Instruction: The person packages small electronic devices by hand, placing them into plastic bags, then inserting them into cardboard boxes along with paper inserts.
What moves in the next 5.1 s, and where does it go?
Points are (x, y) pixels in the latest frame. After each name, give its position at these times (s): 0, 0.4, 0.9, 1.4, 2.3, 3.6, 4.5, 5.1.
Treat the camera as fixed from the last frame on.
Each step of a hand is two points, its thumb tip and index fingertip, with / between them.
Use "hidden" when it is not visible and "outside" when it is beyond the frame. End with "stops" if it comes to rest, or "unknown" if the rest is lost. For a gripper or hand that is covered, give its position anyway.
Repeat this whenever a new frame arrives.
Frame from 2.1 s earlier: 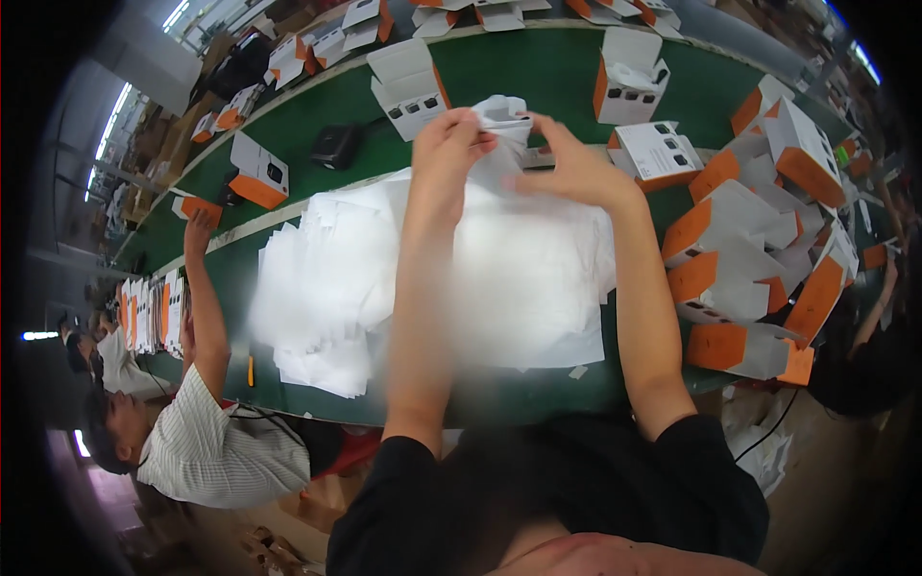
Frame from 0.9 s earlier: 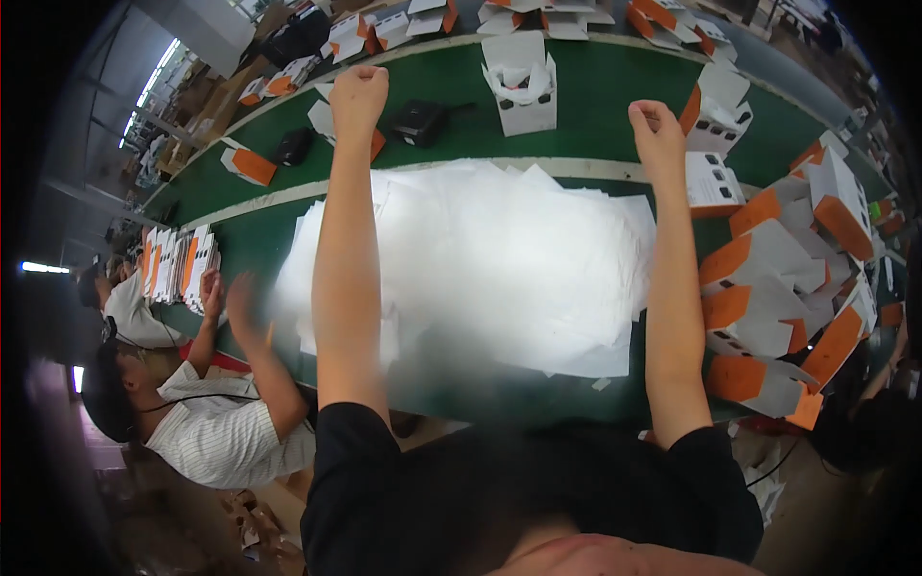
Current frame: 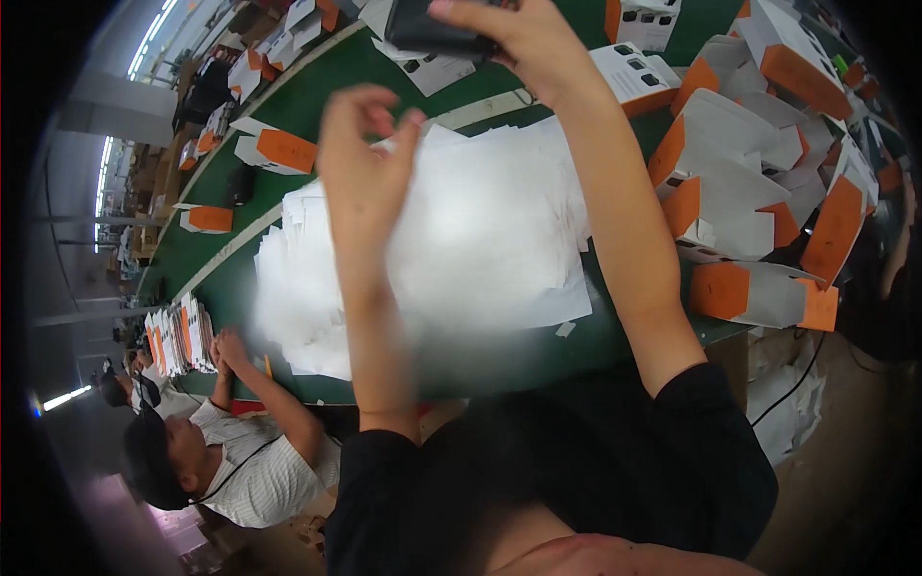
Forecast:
black device with strap: (436, 26) (497, 18) outside (414, 68) (449, 100) hidden hidden hidden
white plastic bag: hidden hidden (449, 152) (383, 89) (499, 111) (394, 60) (421, 48) (441, 39)
white and orange cardboard box: (275, 147) (275, 147) (275, 147) (275, 147) (275, 147) (411, 80) (459, 63) (450, 59)
left hand: (421, 123)/(390, 96) (488, 208)/(471, 208) (414, 134)/(409, 139) (407, 84)/(407, 88) (264, 75)/(272, 72) (359, 74)/(372, 80) (406, 59)/(403, 66) (364, 50)/(370, 65)
right hand: outside outside outside/(477, 7) (418, 65)/(439, 70) (467, 104)/(470, 80) (392, 71)/(378, 52) (415, 40)/(422, 33) (432, 54)/(421, 51)

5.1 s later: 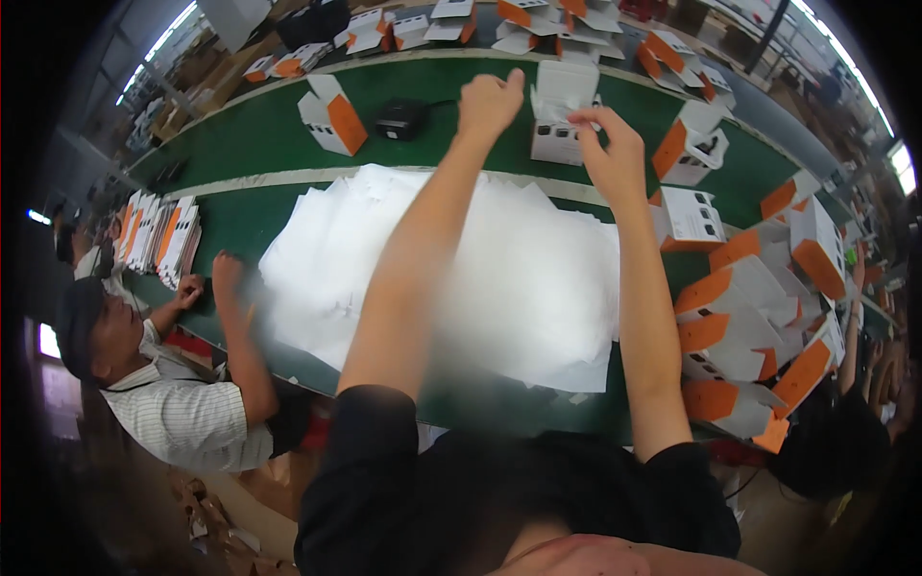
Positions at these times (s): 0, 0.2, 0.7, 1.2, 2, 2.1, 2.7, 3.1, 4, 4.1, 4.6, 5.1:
black device with strap: (402, 120) (419, 111) (686, 165) (759, 220) (719, 165) (697, 152) (606, 135) (580, 156) (516, 62) (514, 87) hidden hidden
white plastic bag: hidden hidden hidden hidden (532, 181) (529, 165) (536, 133) (531, 164) (515, 66) (512, 87) (477, 82) (477, 82)
white and orange cardboard box: (333, 118) (333, 118) (333, 118) (333, 118) (333, 118) (333, 118) (333, 118) (333, 118) (506, 139) (499, 139) (493, 97) (605, 135)
left hand: (516, 81)/(507, 95) (438, 119)/(399, 96) (606, 117)/(629, 85) (567, 276)/(550, 268) (542, 167)/(532, 167) (538, 148)/(526, 150) (549, 125)/(544, 132) (523, 99)/(521, 99) (485, 99)/(474, 104) (476, 106)/(471, 117) (456, 72)/(445, 77) (693, 236)/(688, 195)
right hand: (585, 127)/(576, 118) (602, 131)/(590, 125) (602, 92)/(609, 70) (680, 102)/(685, 92) (681, 128)/(656, 123) (670, 125)/(647, 124) (582, 118)/(571, 115) (575, 165)/(594, 142) (508, 91)/(516, 65) (513, 104)/(517, 75) (578, 164)/(587, 151) (587, 198)/(600, 177)

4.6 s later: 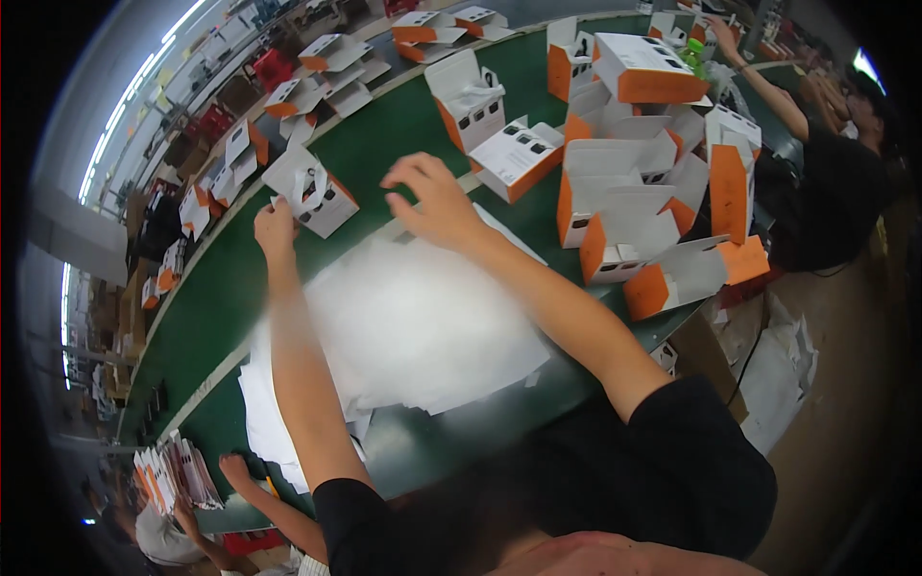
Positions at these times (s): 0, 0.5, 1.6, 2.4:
white and orange cardboard box: (314, 196) (379, 172) stops
left hand: (277, 199)/(275, 207) (545, 166)/(518, 136) (508, 313)/(491, 261) (561, 314)/(547, 291)
right hand: (394, 201)/(393, 186) (440, 210)/(440, 184) (448, 179)/(446, 179) (477, 154)/(470, 157)

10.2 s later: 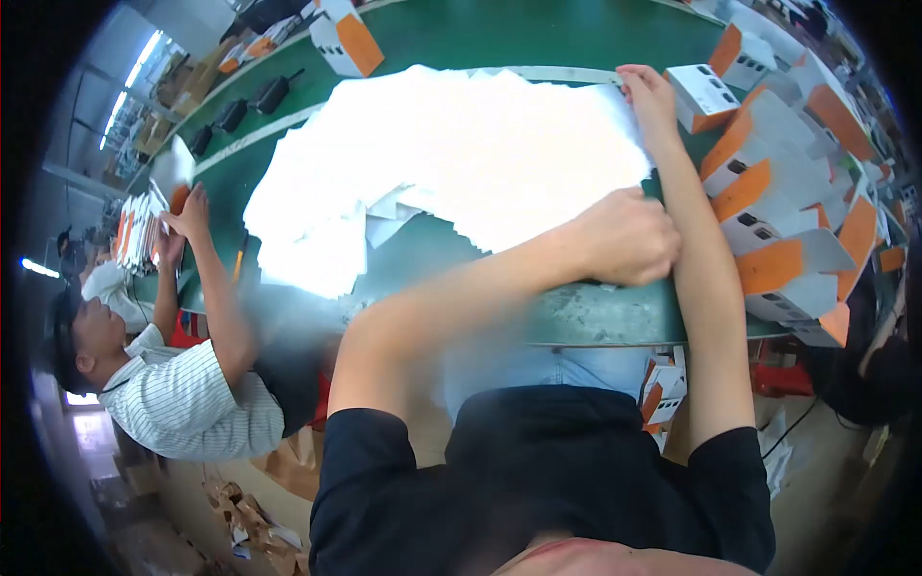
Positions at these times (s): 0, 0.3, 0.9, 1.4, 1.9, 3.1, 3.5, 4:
white plastic bag: hidden hidden hidden (535, 124) (549, 76) (510, 80) (533, 69) (534, 46)
left hand: (667, 263)/(653, 249) (570, 109)/(544, 115) (532, 130)/(508, 129) (528, 114)/(517, 122) (501, 84)/(497, 95) (478, 32)/(466, 42) (495, 41)/(476, 50) (513, 48)/(499, 52)
right hand: (623, 74)/(615, 71) (615, 71)/(608, 70) (621, 72)/(615, 70) (629, 58)/(619, 54) (582, 66)/(593, 86) (543, 44)/(570, 51) (565, 67)/(567, 53) (559, 69)/(549, 54)

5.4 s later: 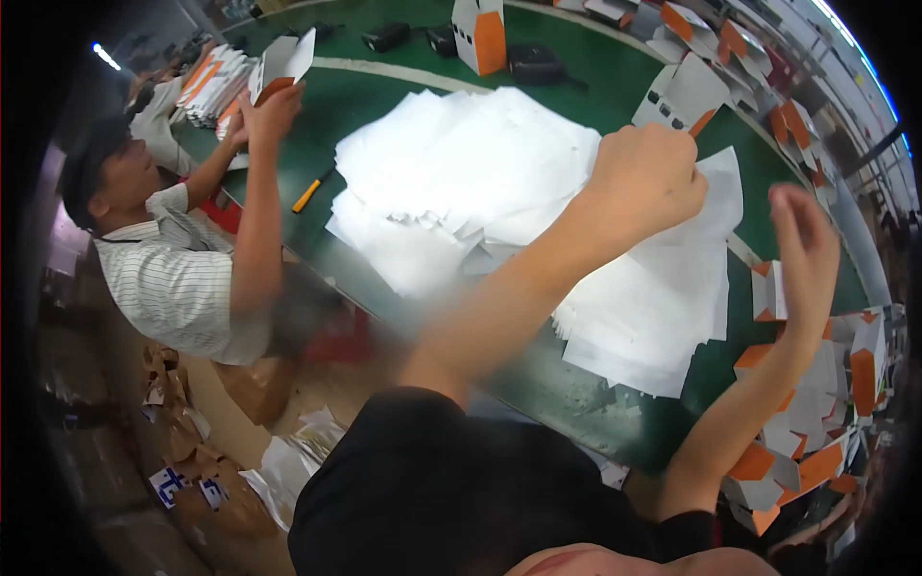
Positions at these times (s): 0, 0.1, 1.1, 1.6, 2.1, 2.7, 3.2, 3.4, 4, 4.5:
black device with strap: (534, 63) (534, 63) (760, 102) (734, 170) (731, 181) (699, 219) (790, 210) (855, 208) hidden hidden
white plastic bag: (709, 202) (696, 203) (679, 172) (646, 124) (664, 115) (671, 198) (747, 187) (832, 187) (749, 166) hidden
white and orange cardboard box: (680, 99) (680, 99) (680, 99) (680, 99) (680, 99) (680, 99) (680, 99) (680, 99) (750, 176) (741, 175)
left hand: (670, 177)/(655, 178) (668, 197)/(653, 198) (650, 149)/(640, 149) (647, 128)/(641, 122) (690, 140)/(673, 135) (685, 134)/(675, 139) (754, 102)/(745, 118) (749, 148)/(729, 124) (730, 142)/(725, 141) (660, 269)/(660, 241)
right hand: (757, 181)/(755, 178) (723, 96)/(717, 92) (762, 97)/(762, 81) (722, 157)/(693, 151) (697, 157)/(694, 159) (737, 160)/(724, 139) (743, 200)/(755, 191) (830, 176)/(844, 168) (760, 192)/(766, 181) (747, 110)/(742, 96)

